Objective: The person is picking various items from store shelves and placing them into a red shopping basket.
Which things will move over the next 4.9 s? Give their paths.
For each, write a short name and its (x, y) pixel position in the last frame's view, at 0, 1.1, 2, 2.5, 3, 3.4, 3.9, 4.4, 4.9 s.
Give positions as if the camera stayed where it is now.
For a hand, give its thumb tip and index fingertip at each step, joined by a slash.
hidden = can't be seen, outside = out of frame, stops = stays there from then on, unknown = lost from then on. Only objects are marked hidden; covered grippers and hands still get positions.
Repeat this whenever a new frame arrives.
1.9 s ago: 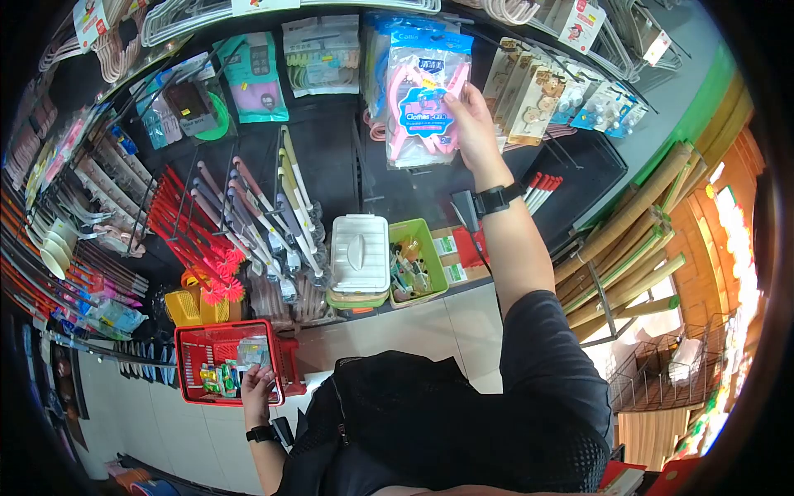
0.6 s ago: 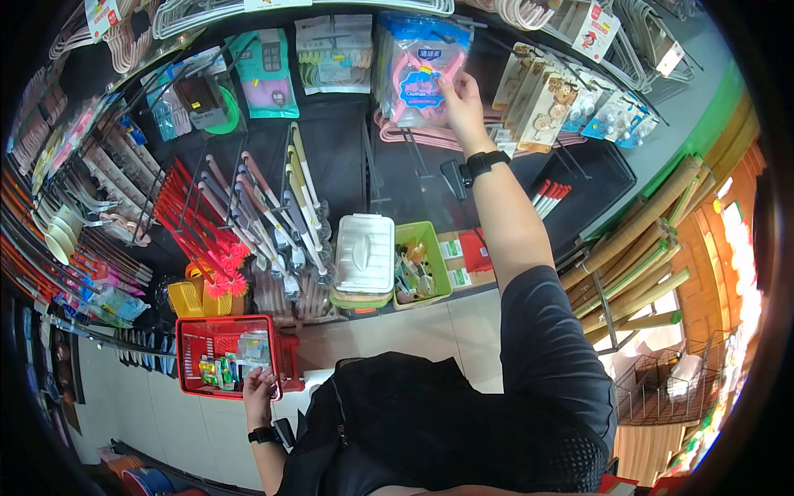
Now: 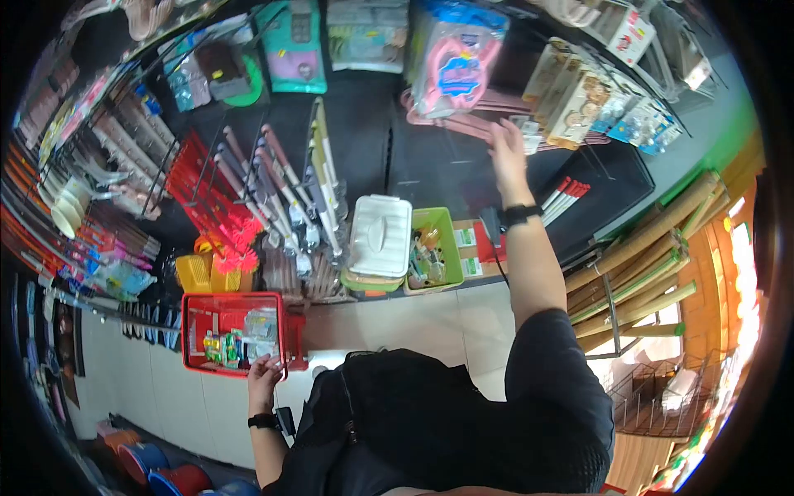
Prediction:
clothespin pack with white header: (261, 326) (261, 326) (261, 326) (260, 327) (263, 324) (238, 323) (188, 318) (213, 312) (238, 308)
left hand: (273, 363)/(269, 352) (226, 368)/(229, 361) (249, 346)/(250, 343) (246, 333)/(248, 332) (251, 328)/(253, 328) (222, 329)/(224, 329) (167, 335)/(168, 328) (191, 342)/(201, 331) (217, 326)/(222, 306)
right hand: (494, 124)/(500, 118) (370, 344)/(375, 340) (381, 408)/(386, 404) (381, 405)/(389, 400) (400, 413)/(407, 407) (373, 385)/(380, 379) (241, 329)/(243, 319) (237, 325)/(241, 309) (269, 322)/(272, 301)

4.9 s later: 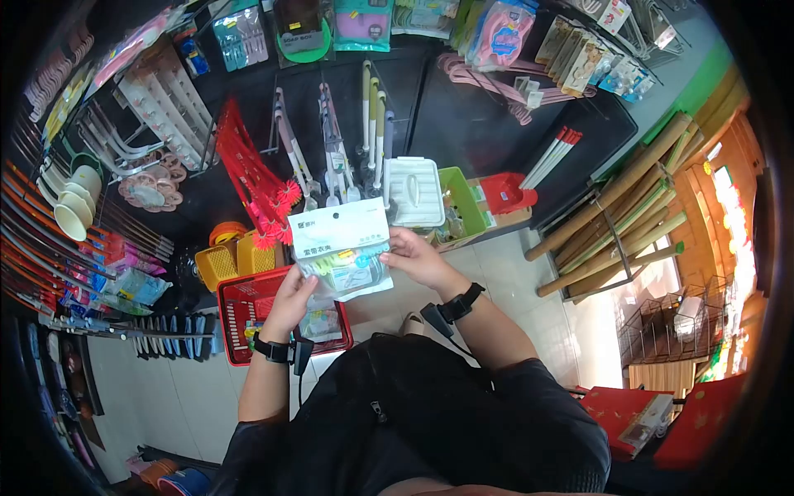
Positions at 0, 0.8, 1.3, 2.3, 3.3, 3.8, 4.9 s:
clothespin pack with white header: (342, 248) (457, 104) (478, 36) (455, 20) (434, 6) (435, 21) (435, 21)
left hand: (315, 277)/(315, 255) (347, 264)/(338, 247) (331, 300)/(323, 291) (335, 309)/(324, 301) (335, 331)/(325, 325) (334, 341)/(326, 335) (304, 326)/(302, 327)
right hand: (383, 253)/(379, 233) (488, 108)/(482, 103) (508, 41)/(499, 43) (475, 26)/(470, 26) (455, 4)/(460, 5) (444, 37)/(444, 49) (443, 283)/(459, 272)

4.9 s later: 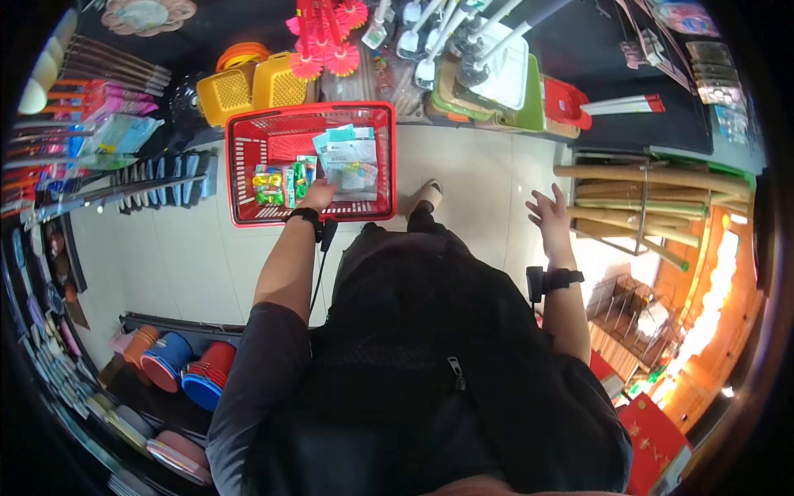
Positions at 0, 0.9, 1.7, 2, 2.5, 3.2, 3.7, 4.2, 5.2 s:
clothespin pack with white header: (351, 169) (350, 168) (332, 164) (353, 148) (475, 150) (568, 158) (639, 140) (737, 111) hidden
left hand: (337, 182)/(332, 181) (344, 185)/(338, 188) (311, 188)/(299, 174) (311, 184)/(296, 153) (398, 190)/(393, 132) (480, 168)/(475, 139) (491, 161)/(485, 125) (437, 175)/(422, 155) (424, 200)/(407, 186)
right hand: (542, 193)/(553, 184) (549, 223)/(563, 212) (533, 194)/(542, 178) (508, 160)/(499, 139) unknown

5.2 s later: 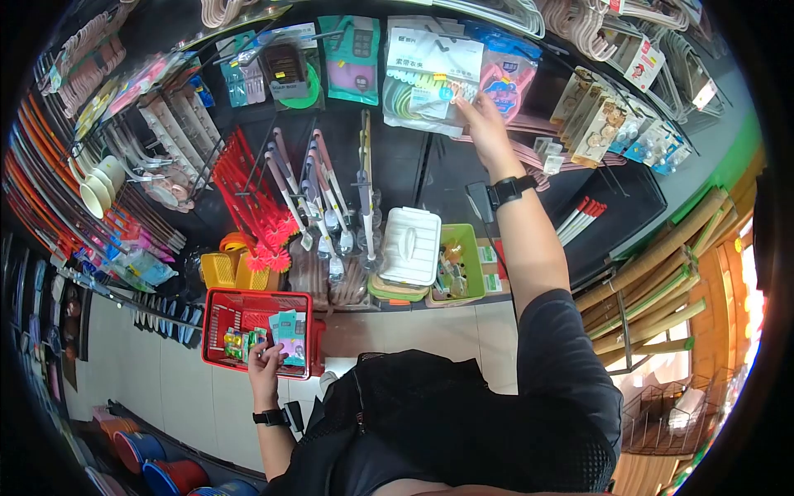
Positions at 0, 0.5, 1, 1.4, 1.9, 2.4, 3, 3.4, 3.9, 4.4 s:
left hand: (274, 349)/(266, 340) (271, 357)/(264, 349) (274, 361)/(268, 353) (279, 363)/(276, 355) (261, 361)/(260, 354) (241, 355)/(243, 351) (260, 353)/(264, 350) (282, 348)/(283, 349) (289, 350)/(286, 353) (294, 354)/(286, 353)
right hand: (460, 95)/(458, 88) (451, 76)/(450, 71) (451, 98)/(459, 90) (444, 200)/(446, 180) (431, 291)/(431, 280) (380, 320)/(383, 311) (358, 354)/(366, 347) (377, 386)/(380, 381) (395, 403)/(401, 398) (404, 404)/(409, 400)

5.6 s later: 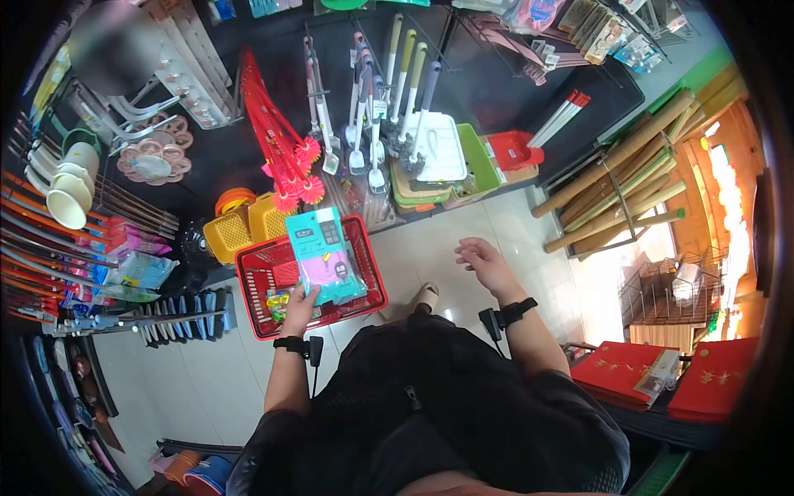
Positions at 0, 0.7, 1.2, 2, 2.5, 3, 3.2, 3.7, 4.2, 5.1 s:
teal packet of pink clothesline: (325, 255) (384, 223) (385, 229) (420, 171) (454, 46) outside outside outside outside hidden
left hand: (317, 284)/(321, 281) (358, 272)/(363, 259) (365, 270)/(369, 250) (335, 280)/(332, 267) (328, 287)/(324, 279) (348, 292)/(340, 284) (351, 291)/(344, 285) (356, 291)/(350, 284) (364, 302)/(358, 297) (336, 309)/(333, 306)
right hand: (466, 251)/(461, 242) (411, 258)/(402, 237) (408, 262)/(402, 245) (442, 202)/(436, 187) (484, 72)/(477, 55) (474, 13)/(465, 3) (461, 11)/(453, 2) outside outside (485, 142)/(488, 132)

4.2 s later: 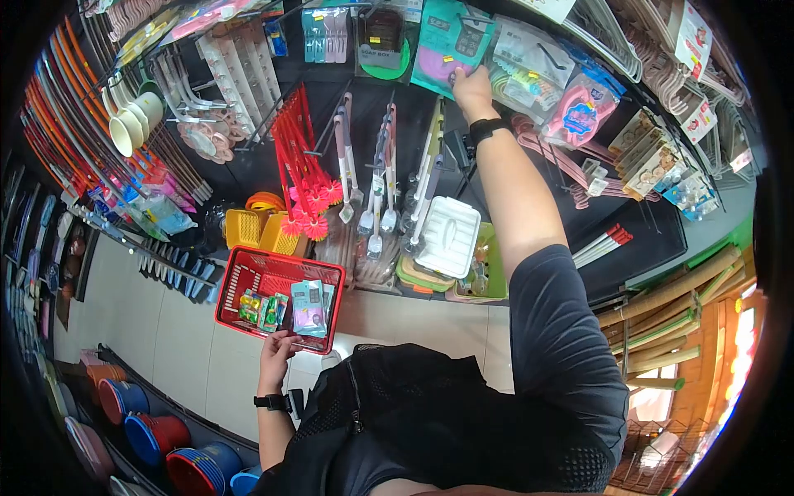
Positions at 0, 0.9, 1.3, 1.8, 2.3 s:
left hand: (287, 336)/(287, 330) (273, 330)/(275, 327) (276, 317)/(279, 318) (293, 320)/(295, 321) (297, 323)/(297, 321)
right hand: (457, 66)/(476, 68) (466, 251)/(477, 242) (421, 336)/(436, 330) (412, 380)/(428, 376) (418, 395)/(433, 390)

